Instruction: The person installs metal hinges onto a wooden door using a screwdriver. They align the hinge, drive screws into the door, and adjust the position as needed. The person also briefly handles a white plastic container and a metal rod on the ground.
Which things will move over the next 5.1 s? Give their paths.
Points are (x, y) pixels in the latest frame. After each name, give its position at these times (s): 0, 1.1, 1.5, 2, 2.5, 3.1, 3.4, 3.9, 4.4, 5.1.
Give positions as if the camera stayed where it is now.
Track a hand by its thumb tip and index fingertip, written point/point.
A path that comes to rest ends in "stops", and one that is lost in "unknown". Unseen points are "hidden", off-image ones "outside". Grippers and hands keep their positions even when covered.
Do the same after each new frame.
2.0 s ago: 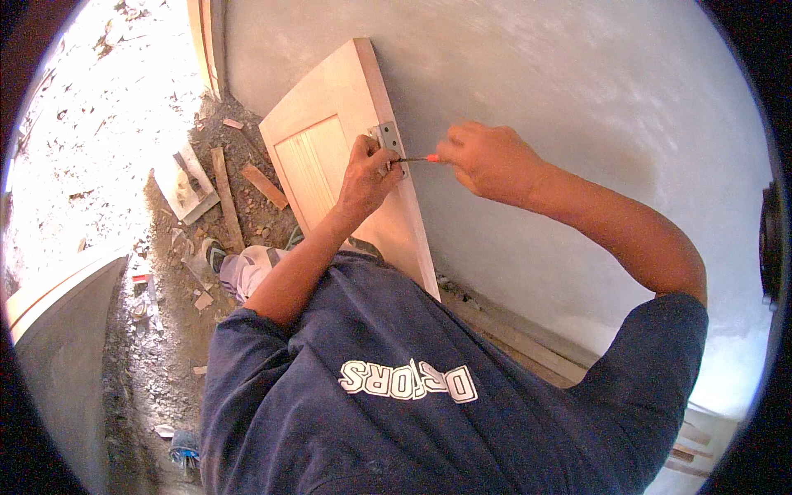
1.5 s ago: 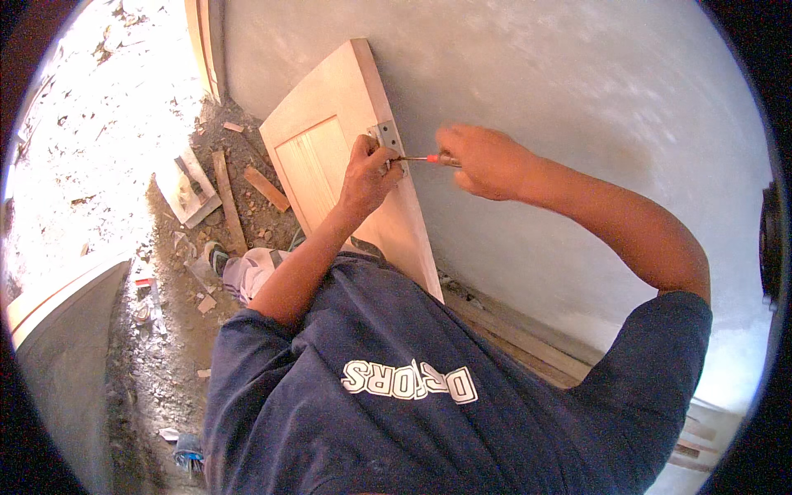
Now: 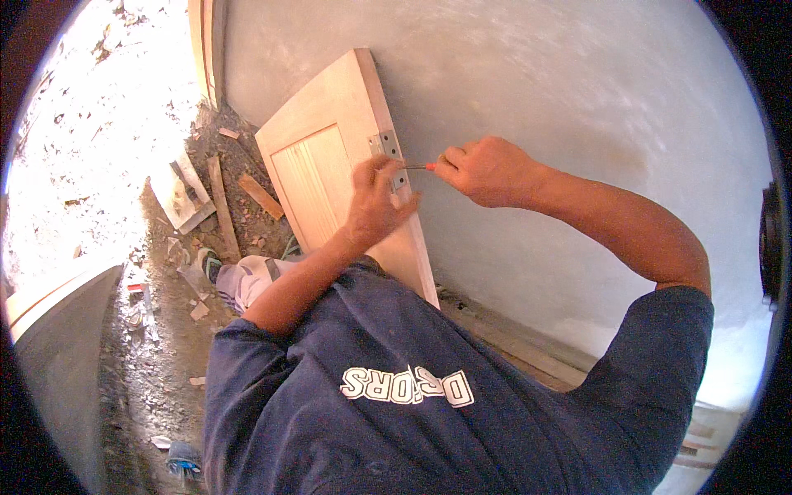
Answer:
screwdriver with red collar: (431, 167) (456, 171) (460, 167) (459, 167) (457, 167) (459, 155) (454, 180) (459, 169) (456, 170) (452, 170)
left hand: (415, 198)/(403, 158) (454, 177)/(448, 144) (474, 184)/(464, 140) (468, 176)/(459, 132) (464, 192)/(475, 150) (460, 189)/(479, 152) (469, 181)/(458, 135) (465, 193)/(480, 154) (462, 194)/(471, 159) (458, 192)/(467, 164)
right hand: (454, 179)/(453, 168) (459, 177)/(465, 171) (465, 174)/(469, 171) (465, 179)/(466, 169) (458, 181)/(454, 165) (461, 169)/(455, 164) (471, 186)/(469, 175) (458, 177)/(463, 168) (453, 178)/(453, 171) (452, 175)/(460, 178)

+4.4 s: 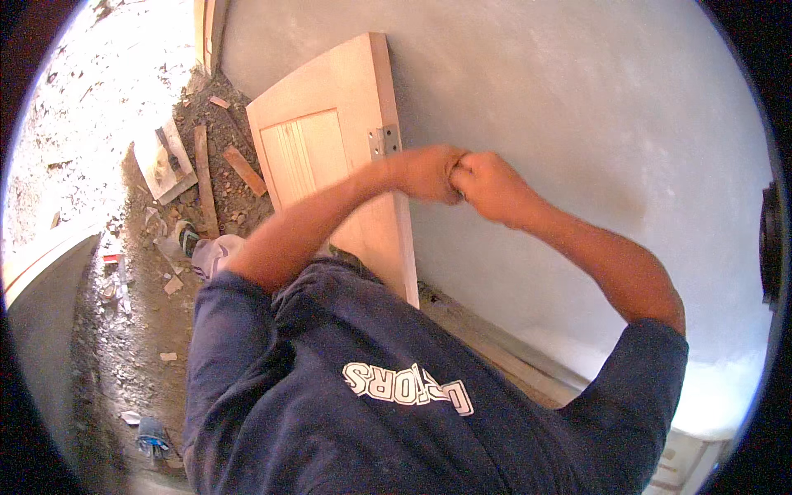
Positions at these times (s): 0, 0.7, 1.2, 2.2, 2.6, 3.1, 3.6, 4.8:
left hand: (459, 200)/(472, 165) (455, 196)/(468, 169) (458, 186)/(462, 146) (448, 193)/(465, 162) (459, 189)/(463, 149) (456, 187)/(471, 155) (452, 189)/(456, 155) (456, 193)/(463, 150)

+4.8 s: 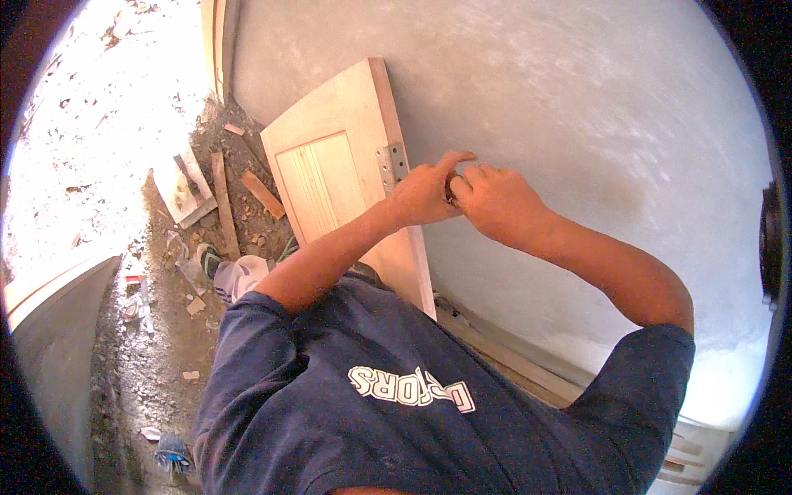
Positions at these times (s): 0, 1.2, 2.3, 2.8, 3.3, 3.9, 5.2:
screwdriver with red collar: (449, 189) hidden (445, 187) (455, 174) hidden hidden (450, 191)
left hand: (461, 205)/(464, 163) (458, 212)/(472, 179) (467, 207)/(461, 159) (461, 219)/(477, 176) (465, 204)/(468, 167) (473, 202)/(462, 159) (466, 216)/(473, 161)

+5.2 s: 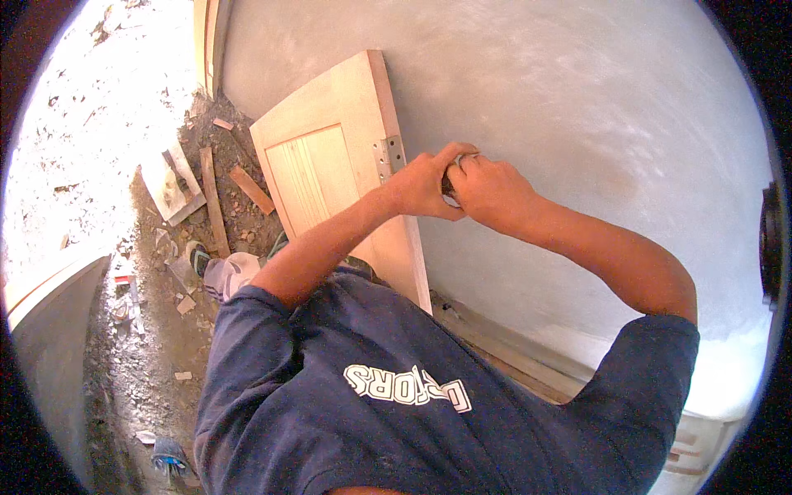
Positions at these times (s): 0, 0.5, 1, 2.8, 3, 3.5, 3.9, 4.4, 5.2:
screwdriver with red collar: (447, 184) hidden hidden hidden hidden hidden hidden (415, 176) (420, 209)
left hand: (463, 209)/(470, 154) (459, 208)/(469, 168) (468, 197)/(465, 154) (460, 209)/(460, 181) (460, 198)/(459, 162) (460, 190)/(458, 162) (457, 207)/(461, 166) (364, 175)/(340, 147) (368, 164)/(355, 155)
right hand: (458, 190)/(465, 187) (447, 184)/(450, 187) (461, 200)/(466, 194) (443, 193)/(448, 191) (446, 192)/(453, 190) (450, 194)/(456, 191) (442, 186)/(445, 185) (441, 198)/(419, 177) (423, 230)/(424, 209)

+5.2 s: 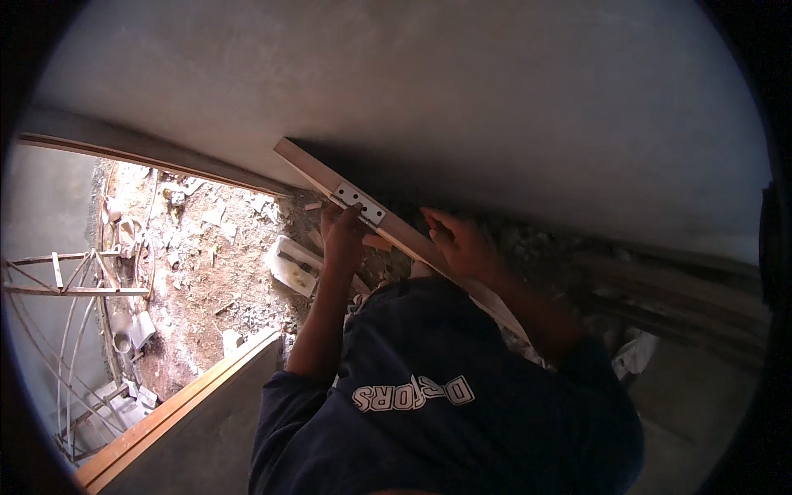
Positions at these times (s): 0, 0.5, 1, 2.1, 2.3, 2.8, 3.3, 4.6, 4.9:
screwdriver with red collar: (420, 213) (424, 218) (413, 214) (307, 247) (299, 271) (284, 319) (296, 340) stops
left hand: (356, 206)/(351, 201) (354, 201)/(344, 209) (367, 194)/(340, 198) (300, 250)/(319, 239) (284, 273)/(304, 267) (284, 321)/(298, 313) (292, 339)/(303, 331) stops
right hand: (434, 231)/(427, 209) (435, 239)/(429, 217) (426, 236)/(419, 214) (316, 284)/(307, 264) (297, 309)/(288, 287) (297, 344)/(292, 323) (301, 358)/(302, 343) stops

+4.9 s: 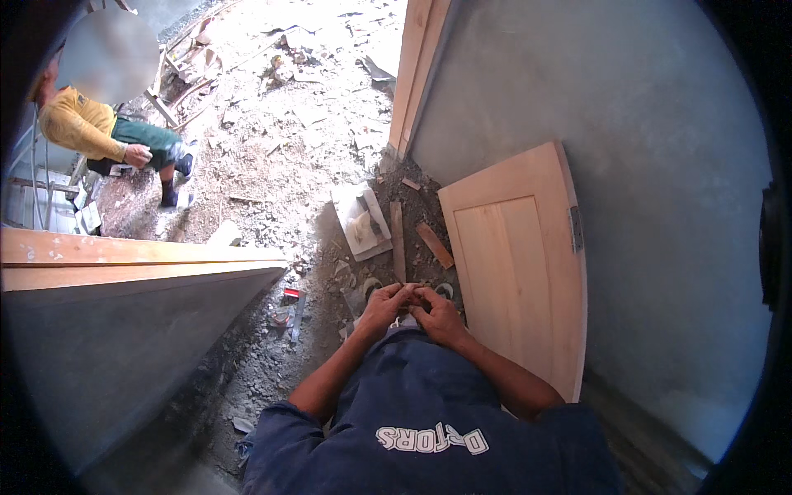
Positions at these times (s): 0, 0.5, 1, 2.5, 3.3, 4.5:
screwdriver with red collar: (408, 295) (410, 296) (390, 319) (335, 338) (343, 336) hidden
left hand: (409, 286)/(417, 290) (404, 286)/(417, 287) (370, 296)/(381, 298) (323, 326)/(334, 327) (332, 320)/(342, 323) (355, 233)/(348, 240)
right hand: (413, 305)/(413, 292) (414, 311)/(410, 290) (419, 277)/(420, 274) (299, 224)/(299, 219) (374, 234)/(385, 223) (379, 206)/(377, 216)

